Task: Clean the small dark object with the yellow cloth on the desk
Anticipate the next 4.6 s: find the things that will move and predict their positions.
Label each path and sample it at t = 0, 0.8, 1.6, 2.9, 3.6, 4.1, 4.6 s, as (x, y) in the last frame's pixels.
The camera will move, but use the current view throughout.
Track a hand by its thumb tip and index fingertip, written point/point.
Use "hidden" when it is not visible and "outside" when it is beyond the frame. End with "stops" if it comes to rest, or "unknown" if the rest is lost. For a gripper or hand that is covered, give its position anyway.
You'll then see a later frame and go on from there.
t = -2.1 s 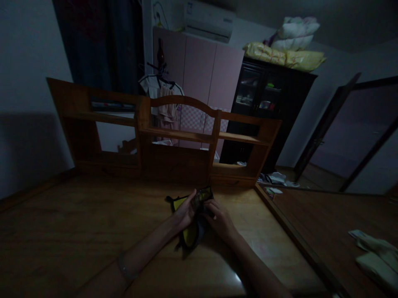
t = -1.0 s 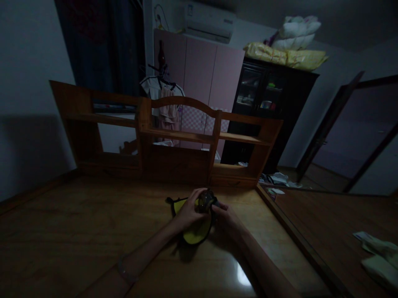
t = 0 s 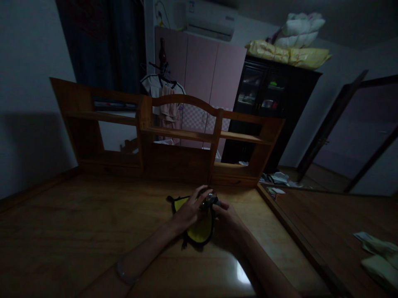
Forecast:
left hand: (204, 210)/(212, 191) (203, 208)/(210, 190) (208, 209)/(209, 188) (209, 213)/(209, 187) (202, 209)/(210, 189) (204, 208)/(207, 190) (204, 207)/(201, 186)

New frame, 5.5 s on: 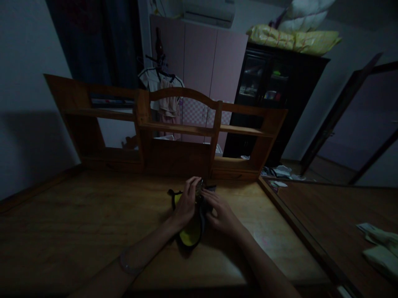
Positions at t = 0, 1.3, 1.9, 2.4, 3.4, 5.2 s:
small dark glass jar: (200, 190) (200, 191) (203, 191) (203, 192) (202, 201) (197, 192)
yellow cloth with dark edging: (190, 222) (196, 216) (197, 219) (195, 221) (195, 225) (192, 219)
left hand: (198, 195)/(201, 179) (206, 201)/(199, 179) (209, 201)/(199, 179) (201, 188)/(204, 184) (200, 189)/(207, 192) unknown
right hand: (209, 213)/(200, 195) (217, 194)/(211, 183) (216, 193)/(212, 187) (212, 198)/(213, 181) (206, 209)/(202, 191) (206, 190)/(198, 181)

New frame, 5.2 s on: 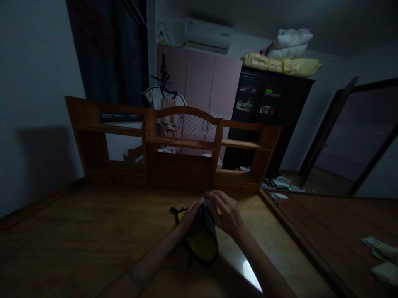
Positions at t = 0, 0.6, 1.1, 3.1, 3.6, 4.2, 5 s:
right hand: (212, 205)/(205, 195) (207, 212)/(204, 199) (212, 207)/(208, 195) (213, 206)/(210, 199) (214, 208)/(213, 192) (218, 201)/(214, 190) (221, 199)/(216, 196)

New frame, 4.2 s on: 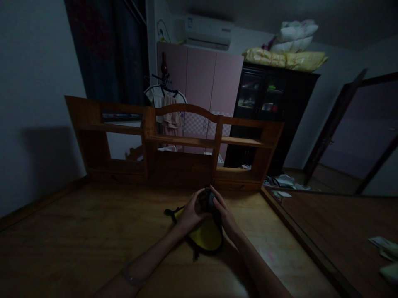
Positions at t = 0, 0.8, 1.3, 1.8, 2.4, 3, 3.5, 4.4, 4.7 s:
left hand: (212, 214)/(205, 190) (210, 217)/(208, 192) (211, 212)/(206, 191) (209, 218)/(214, 197) (208, 210)/(206, 188) (203, 207)/(204, 187) (209, 209)/(202, 188) (207, 210)/(203, 190) (203, 211)/(209, 193)
right hand: (216, 199)/(213, 188) (219, 197)/(215, 193) (214, 201)/(213, 192) (216, 198)/(213, 194) (217, 198)/(212, 192) (216, 200)/(213, 196) (216, 198)/(210, 194) stops

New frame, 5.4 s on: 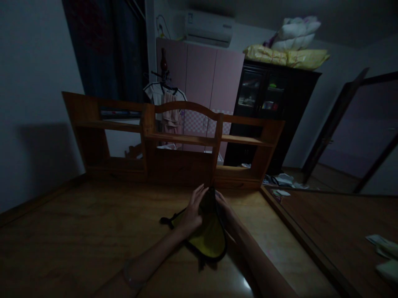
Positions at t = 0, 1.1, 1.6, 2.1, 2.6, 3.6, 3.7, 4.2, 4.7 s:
right hand: (217, 196)/(212, 189) (213, 200)/(214, 189) (215, 197)/(214, 189) (216, 198)/(213, 189) (213, 201)/(214, 189) (213, 198)/(210, 194) (213, 198)/(210, 194) (211, 203)/(210, 191) (212, 202)/(211, 192)

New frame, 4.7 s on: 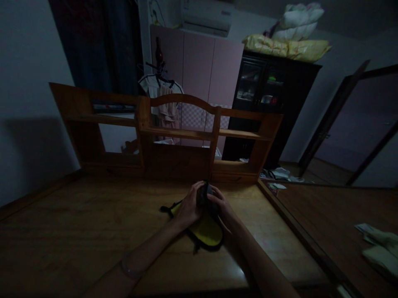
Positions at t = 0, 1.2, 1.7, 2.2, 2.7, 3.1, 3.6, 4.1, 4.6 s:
left hand: (202, 203)/(205, 185) (208, 210)/(203, 187) (208, 210)/(202, 187) (207, 206)/(202, 184) (207, 206)/(202, 184) (210, 211)/(205, 186) (209, 212)/(205, 187) stops

